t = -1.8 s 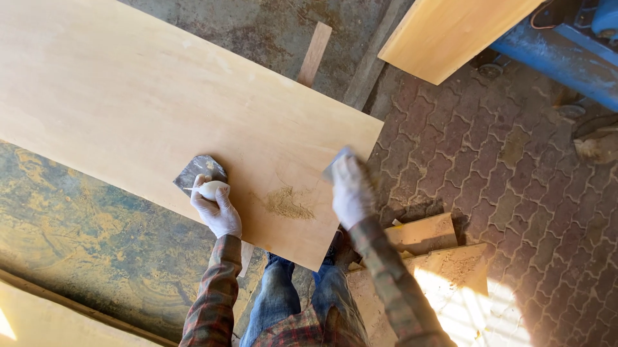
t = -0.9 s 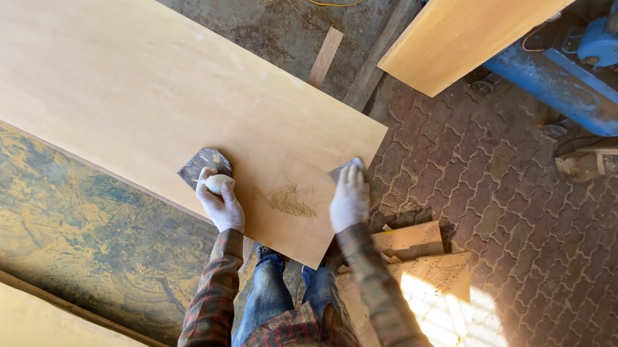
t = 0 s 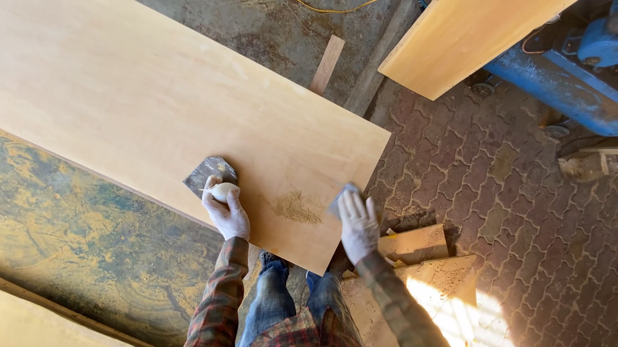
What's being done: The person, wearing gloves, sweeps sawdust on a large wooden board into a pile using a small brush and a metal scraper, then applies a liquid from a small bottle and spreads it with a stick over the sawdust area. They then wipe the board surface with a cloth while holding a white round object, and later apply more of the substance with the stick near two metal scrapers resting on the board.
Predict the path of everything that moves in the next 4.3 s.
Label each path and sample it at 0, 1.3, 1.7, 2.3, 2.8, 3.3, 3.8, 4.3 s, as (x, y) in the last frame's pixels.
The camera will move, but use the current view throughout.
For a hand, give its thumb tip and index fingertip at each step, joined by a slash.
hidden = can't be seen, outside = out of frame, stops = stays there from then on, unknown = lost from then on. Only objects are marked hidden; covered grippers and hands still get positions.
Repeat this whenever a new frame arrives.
rectangular grey sandpaper pad: (348, 200) (317, 149) (334, 106) (302, 135) (364, 180) (366, 176) (362, 185) (355, 202)
right hand: (357, 210)/(350, 188) (314, 163)/(311, 146) (322, 118)/(322, 104) (291, 154)/(282, 137) (361, 194)/(352, 182) (366, 195)/(356, 175) (363, 199)/(357, 179) (362, 212)/(352, 193)

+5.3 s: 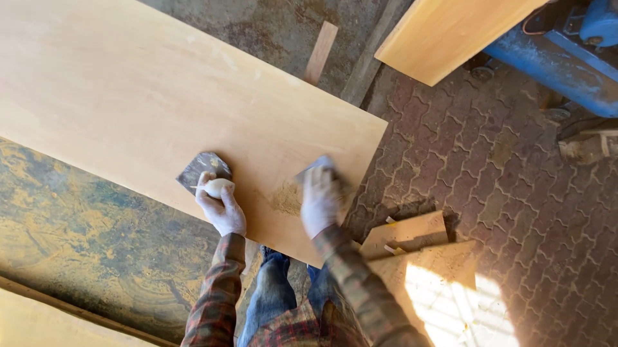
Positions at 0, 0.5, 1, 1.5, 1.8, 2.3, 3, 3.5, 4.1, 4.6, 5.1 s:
rectangular grey sandpaper pad: (320, 174) (315, 159) (348, 197) (353, 197) (344, 202) (357, 176) (344, 192) (328, 168) (368, 182) (364, 182) (410, 182)
right hand: (317, 188)/(317, 167) (305, 173)/(304, 152) (340, 211)/(339, 190) (349, 208)/(353, 187) (348, 211)/(345, 189) (355, 192)/(349, 169) (344, 200)/(330, 179) (329, 182)/(312, 171) (362, 191)/(346, 181) (355, 190)/(340, 179) (405, 191)/(389, 180)

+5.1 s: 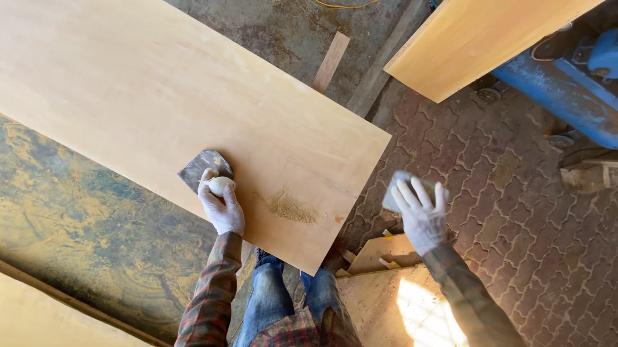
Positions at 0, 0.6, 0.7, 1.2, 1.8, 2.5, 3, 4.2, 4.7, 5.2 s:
rectangular grey sandpaper pad: (409, 194) (364, 206) (360, 199) (403, 163) (363, 187) (354, 188) (383, 155) (403, 222) (368, 197) (304, 150)
right hand: (404, 202)/(389, 189) (364, 210)/(351, 195) (366, 207)/(354, 191) (390, 171)/(390, 166) (360, 200)/(361, 182) (350, 203)/(352, 184) (380, 169)/(386, 148) (383, 234)/(382, 209) (355, 208)/(348, 195) (306, 165)/(293, 147)

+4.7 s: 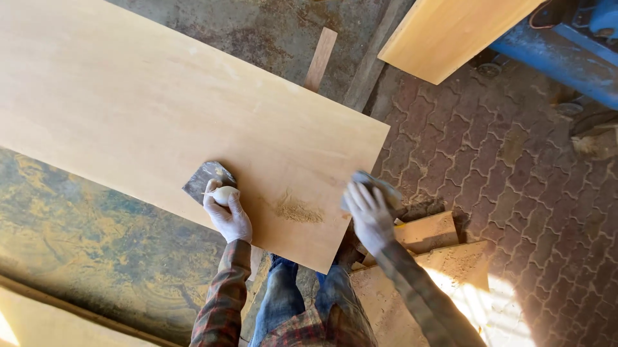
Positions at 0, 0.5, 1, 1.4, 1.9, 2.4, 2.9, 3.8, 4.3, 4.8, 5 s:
rectangular grey sandpaper pad: (371, 194) (305, 151) (284, 161) stops
small white glue bottle with thin nozzle: (224, 195) (221, 201) (301, 231) (374, 207) (381, 195) (377, 189) (376, 188) (337, 264) (330, 301) (331, 307) (331, 289)
left hand: (233, 194)/(213, 187) (233, 201)/(214, 195) (305, 245)/(299, 221) (336, 231)/(333, 214) (312, 228)/(306, 236) (320, 225)/(313, 233) (322, 223)/(313, 233) (327, 252)/(330, 245) (341, 288)/(338, 284) (342, 297)/(338, 294) (340, 284)/(341, 279)
right hand: (359, 206)/(351, 193) (306, 168)/(292, 152) (301, 255)/(301, 217) (367, 214)/(370, 201) (375, 201)/(382, 193) (372, 196)/(380, 190) (371, 195)/(375, 188) (331, 267)/(332, 253) (351, 289)/(344, 281) (348, 291)/(352, 299) (361, 263)/(364, 268)

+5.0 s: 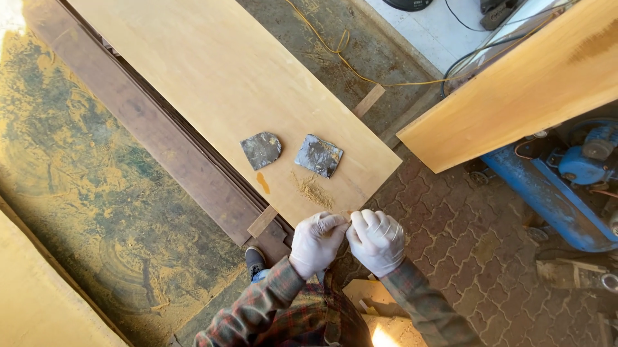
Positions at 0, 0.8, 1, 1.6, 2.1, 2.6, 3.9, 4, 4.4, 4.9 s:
small white glue bottle with thin nozzle: (335, 232) (342, 248) (346, 249) (352, 248) (349, 257) (391, 218) (388, 203) stops
left hand: (343, 232)/(345, 227) (348, 246)/(351, 245) (354, 252)/(356, 247) (356, 237)/(355, 232) (348, 232)/(352, 235) (341, 222)/(350, 207) (266, 175)/(238, 174) (268, 175)/(239, 174) stops
right hand: (366, 216)/(368, 217) (408, 223)/(414, 221) (391, 233)/(393, 230) (339, 256)/(350, 229) (365, 248)/(337, 251) (394, 220)/(392, 214) (386, 210)/(392, 195) (385, 211)/(391, 195) (386, 209)/(390, 195) (386, 204)/(387, 193)

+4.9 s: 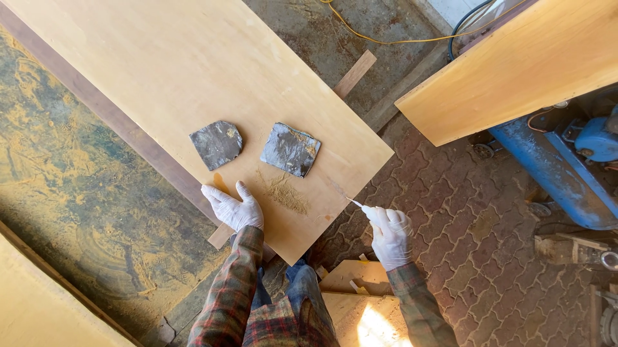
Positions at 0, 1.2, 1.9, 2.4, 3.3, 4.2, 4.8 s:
small white glue bottle with thin nozzle: (374, 215) (373, 217) (332, 243) (322, 286) (321, 285) (341, 306) (341, 308)
left hand: (241, 182)/(202, 186) (241, 182)/(204, 185) (322, 230)/(323, 213) (333, 278)/(336, 268) (327, 281)/(333, 275) (348, 308)/(354, 297) (349, 310)/(354, 300)
right hand: (372, 220)/(373, 209) (369, 223)/(368, 213) (331, 253)/(335, 232) (349, 280)/(345, 263) (356, 279)/(353, 272) (418, 283)/(415, 277) (364, 298)/(366, 297)

